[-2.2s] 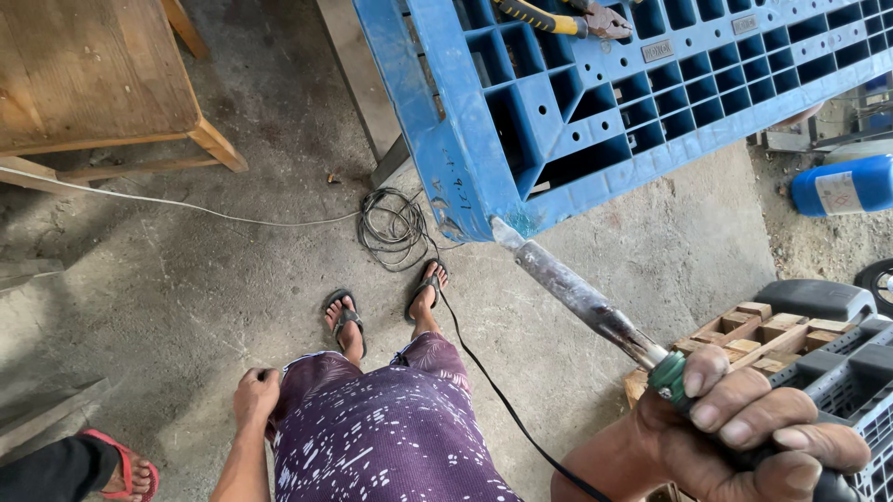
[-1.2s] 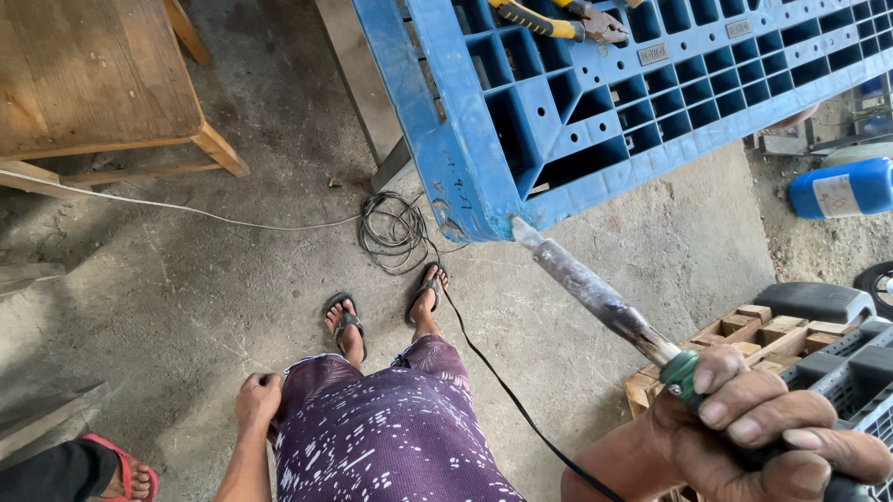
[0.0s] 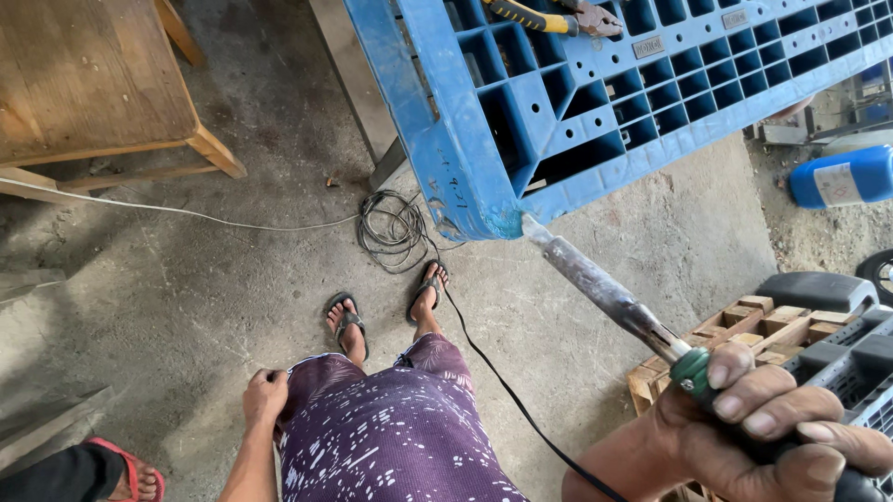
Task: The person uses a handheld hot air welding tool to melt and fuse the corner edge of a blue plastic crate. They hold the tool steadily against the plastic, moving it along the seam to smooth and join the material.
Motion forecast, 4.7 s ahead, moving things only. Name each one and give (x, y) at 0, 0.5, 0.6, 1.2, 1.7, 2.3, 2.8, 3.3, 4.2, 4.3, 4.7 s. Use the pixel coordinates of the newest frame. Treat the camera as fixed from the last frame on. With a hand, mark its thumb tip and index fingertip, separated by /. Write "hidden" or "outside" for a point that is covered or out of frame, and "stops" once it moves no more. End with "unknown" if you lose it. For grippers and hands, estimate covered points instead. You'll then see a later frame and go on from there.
plastic welding iron with green collar: (673, 350) (640, 350) (641, 350) (645, 355) (647, 352) (680, 366) (647, 364) (661, 362) (660, 349) (650, 349) (660, 345)
right hand: (844, 470)/(801, 437) (792, 465)/(762, 438) (788, 466)/(768, 438) (785, 478)/(774, 442) (800, 473)/(786, 439) (834, 489)/(802, 449) (797, 481)/(774, 453) (809, 478)/(773, 453) (803, 461)/(785, 431) (792, 459)/(777, 431) (801, 451)/(780, 426)

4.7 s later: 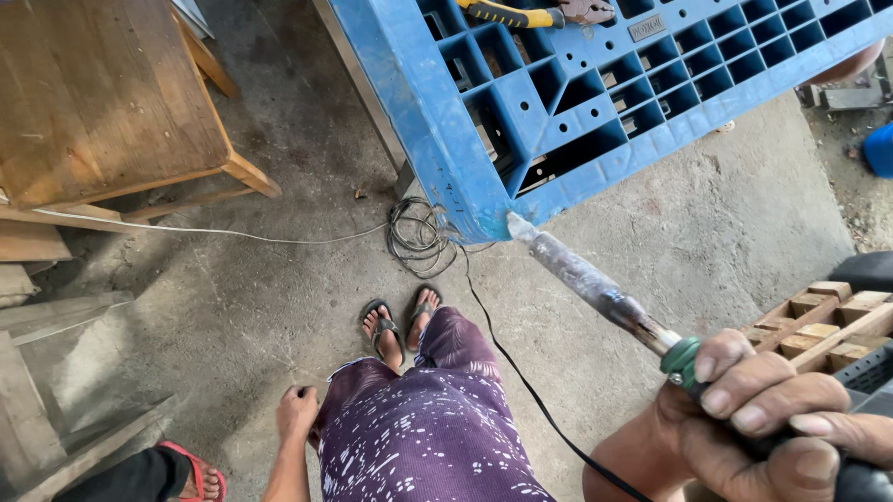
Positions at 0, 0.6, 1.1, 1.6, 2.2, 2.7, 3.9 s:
plastic welding iron with green collar: (664, 343) (704, 367) (579, 436) (529, 461) (518, 447) (532, 410) (517, 388)
left hand: (316, 375)/(308, 376) (319, 328)/(307, 332) (286, 27)/(279, 13) outside outside outside outside
right hand: (824, 457)/(800, 428) (840, 452)/(834, 452) outside outside outside outside outside

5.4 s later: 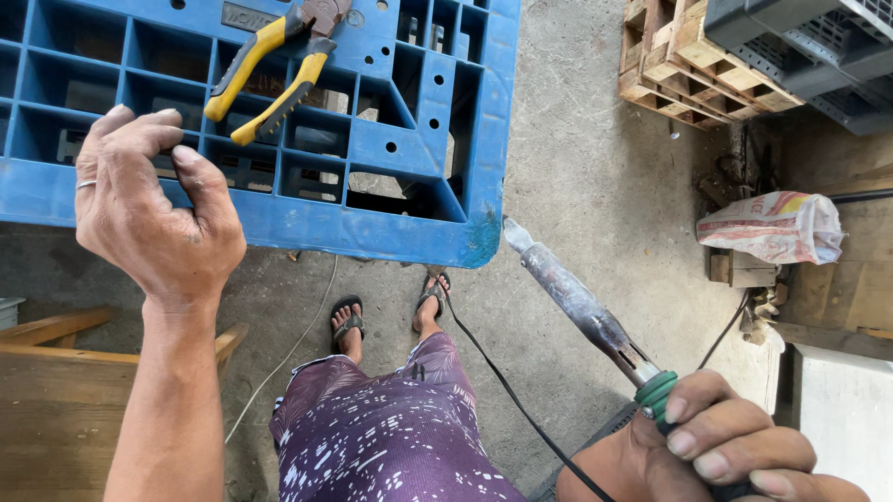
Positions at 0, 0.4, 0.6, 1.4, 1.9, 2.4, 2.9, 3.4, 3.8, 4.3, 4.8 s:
plastic welding iron with green collar: (643, 375) (644, 370) (645, 367) (642, 385) (655, 346) (676, 325) (681, 320) (664, 334) (667, 326) (668, 350) (630, 375)
left hand: (166, 168)/(181, 143) (165, 171)/(179, 143) (165, 173)/(180, 144) (164, 162)/(184, 143) (164, 164)/(186, 146) (167, 162)/(186, 145) (167, 164)/(185, 144) (168, 162)/(185, 145) (169, 156)/(179, 144) (170, 153)/(180, 142) (174, 148)/(180, 139)
right hand: (770, 488)/(768, 465) (778, 474)/(762, 460) (790, 470)/(760, 458) (796, 477)/(769, 463) (812, 441)/(782, 423) (857, 410)/(801, 391) (867, 390)/(812, 379) (859, 400)/(803, 388) (847, 393)/(801, 386) (835, 432)/(802, 420) (794, 463)/(738, 455)

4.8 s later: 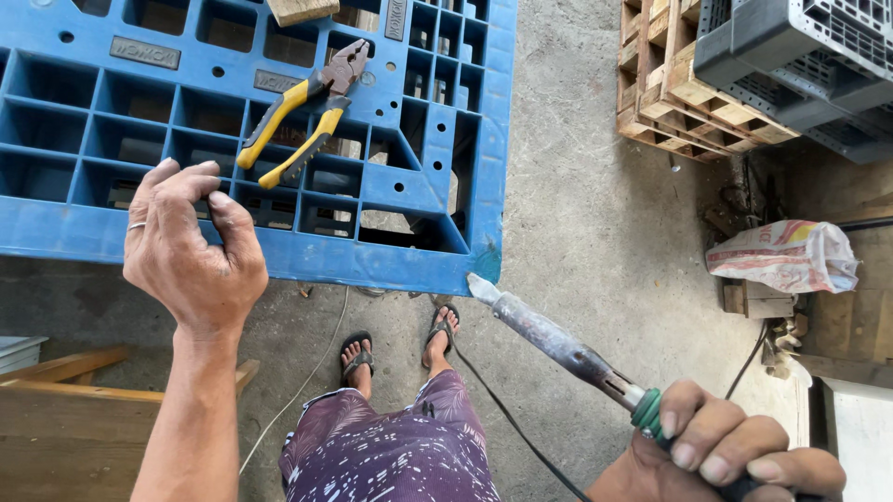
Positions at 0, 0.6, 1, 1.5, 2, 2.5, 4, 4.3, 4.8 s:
plastic welding iron with green collar: (632, 397) (626, 402) (646, 388) (657, 376) (631, 397) (639, 395) (620, 408) (625, 424) (642, 398)
right hand: (796, 481)/(742, 475) (786, 479)/(736, 480) (798, 449)/(754, 459) (812, 451)/(765, 454) (797, 479)/(752, 470) (796, 497)/(772, 473) outside/(725, 499) outside (797, 501)/(756, 482)

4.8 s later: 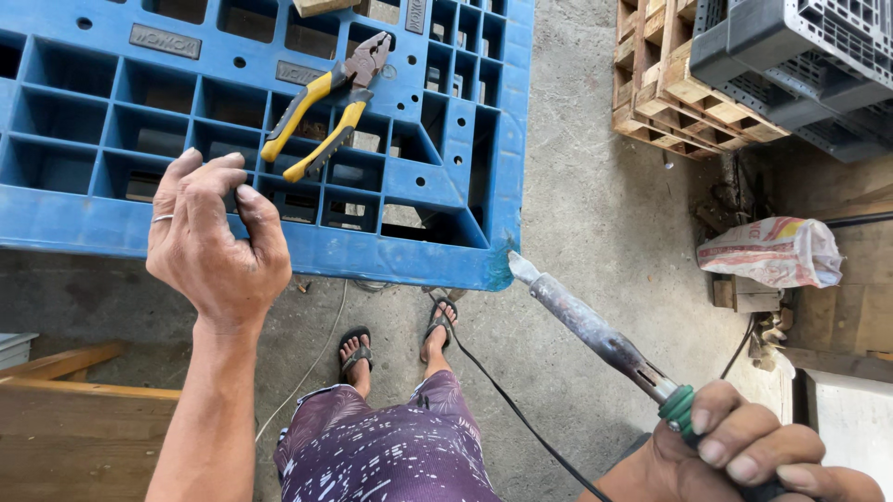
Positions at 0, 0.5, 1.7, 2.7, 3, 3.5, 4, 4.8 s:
plastic welding iron with green collar: (664, 390) (644, 404) (681, 366) (665, 390) (654, 414) (674, 395) (652, 412) (652, 414)
right hand: (821, 488)/(779, 470) (805, 493)/(754, 486) (826, 432)/(785, 432) (817, 472)/(777, 466) (814, 500)/(769, 490) (821, 487)/(784, 474) (799, 499)/(768, 492) outside/(770, 493)

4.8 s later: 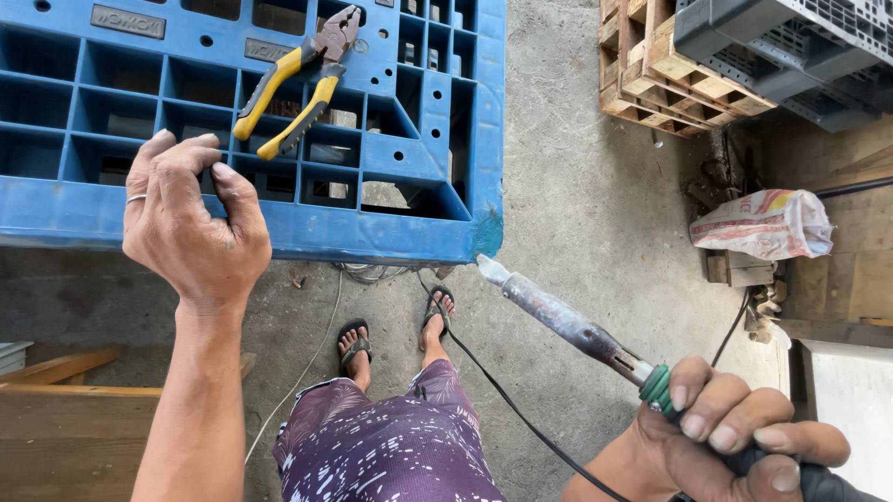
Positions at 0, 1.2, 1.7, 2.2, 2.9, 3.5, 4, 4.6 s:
plastic welding iron with green collar: (639, 372) (654, 331) (646, 356) (660, 335) (667, 324) (642, 347) (664, 302) (645, 362)
right hand: (785, 445)/(755, 440) (797, 402)/(766, 395) (801, 423)/(773, 412) (814, 395)/(776, 393) (821, 383)/(783, 380) (806, 410)/(772, 401) (821, 352)/(789, 348) (787, 405)/(763, 385)

